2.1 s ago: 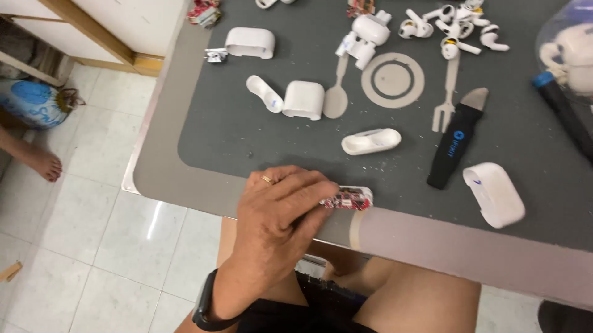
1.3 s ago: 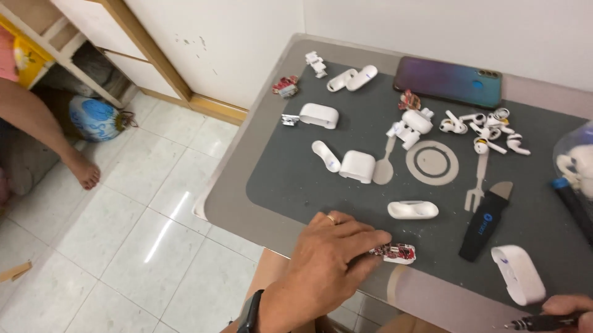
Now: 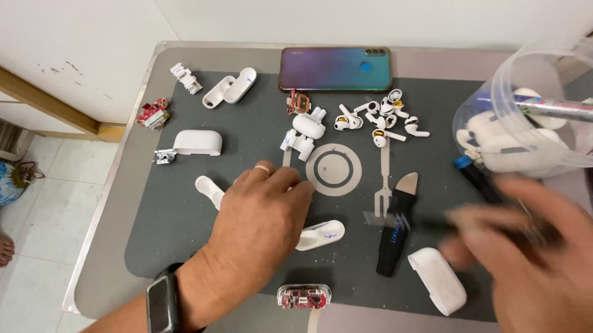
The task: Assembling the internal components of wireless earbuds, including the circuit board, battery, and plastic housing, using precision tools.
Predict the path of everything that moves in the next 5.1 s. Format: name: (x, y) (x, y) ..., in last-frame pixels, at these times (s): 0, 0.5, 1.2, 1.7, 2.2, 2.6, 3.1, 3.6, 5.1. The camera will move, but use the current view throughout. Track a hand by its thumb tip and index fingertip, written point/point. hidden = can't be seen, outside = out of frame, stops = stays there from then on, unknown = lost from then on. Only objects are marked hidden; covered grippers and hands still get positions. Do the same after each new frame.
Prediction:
black precision screwdriver: (463, 227) (391, 165) (402, 170) (418, 191) (419, 197) (419, 198) (496, 190) (550, 303) (548, 300)
left hand: (277, 194)/(286, 212) (261, 282)/(260, 274) (264, 283)/(265, 277) (259, 291)/(262, 289) (256, 297)/(264, 296) (255, 294)/(265, 296) (259, 295)/(266, 291) (251, 286)/(257, 275) (244, 285)/(254, 272)
right hand: (479, 238)/(505, 187) (388, 160)/(406, 127) (402, 157)/(413, 127) (417, 172)/(409, 141) (420, 178)/(406, 139) (420, 179)/(404, 139) (513, 156)/(509, 118) (580, 306)/outside outside

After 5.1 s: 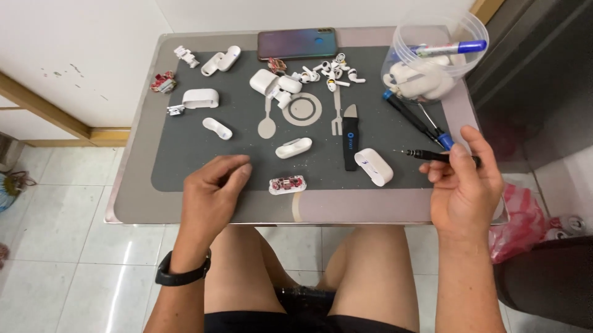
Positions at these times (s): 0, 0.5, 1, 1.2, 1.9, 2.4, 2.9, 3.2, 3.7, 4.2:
black precision screwdriver: (437, 156) (438, 153) (441, 153) (440, 152) (453, 169) (448, 167) (446, 162) (443, 162) (433, 151) (409, 146)
white oval case lid: (294, 148) (309, 135) (352, 157) stops
left hand: (246, 168)/(252, 163) (295, 148)/(304, 147) (313, 190)/(299, 160) (281, 195)/(274, 159) (284, 188)/(282, 172) (284, 188)/(281, 175) (276, 185)/(284, 183) (280, 191)/(285, 179) (285, 195)/(285, 178) (275, 183)/(277, 165)
right hand: (456, 145)/(462, 128) (453, 143)/(463, 127) (456, 147)/(467, 126) (456, 145)/(468, 124) (465, 158)/(479, 131) (467, 160)/(455, 169) (456, 151)/(473, 128) (454, 151)/(474, 127) (442, 150)/(461, 133) (422, 161)/(413, 152)

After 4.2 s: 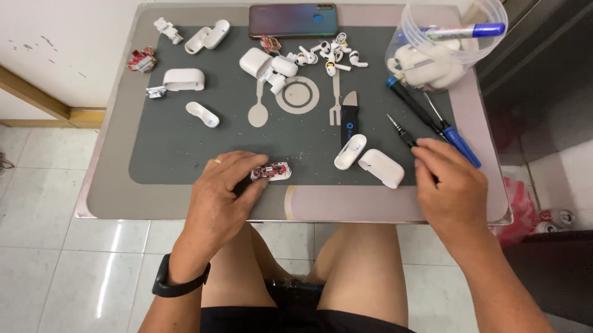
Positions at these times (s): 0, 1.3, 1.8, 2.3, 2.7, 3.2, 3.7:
red circuit board in white holder: (271, 171) (263, 181) (263, 182) (258, 181) (259, 181) (263, 182) (261, 176)
wide white earbud case shell: (382, 167) (387, 170) (391, 169) (387, 166) (404, 163) (418, 162) (418, 163)
left hand: (264, 180)/(267, 160) (269, 190)/(272, 167) (268, 190)/(271, 169) (264, 188)/(268, 170) (260, 187)/(266, 168) (263, 194)/(266, 170) (162, 97)/(165, 78)
right hand: (425, 158)/(416, 148) (402, 172)/(390, 155) (407, 169)/(394, 155) (376, 174)/(387, 151) (395, 167)/(405, 145) (407, 166)/(423, 144) (405, 166)/(421, 145)

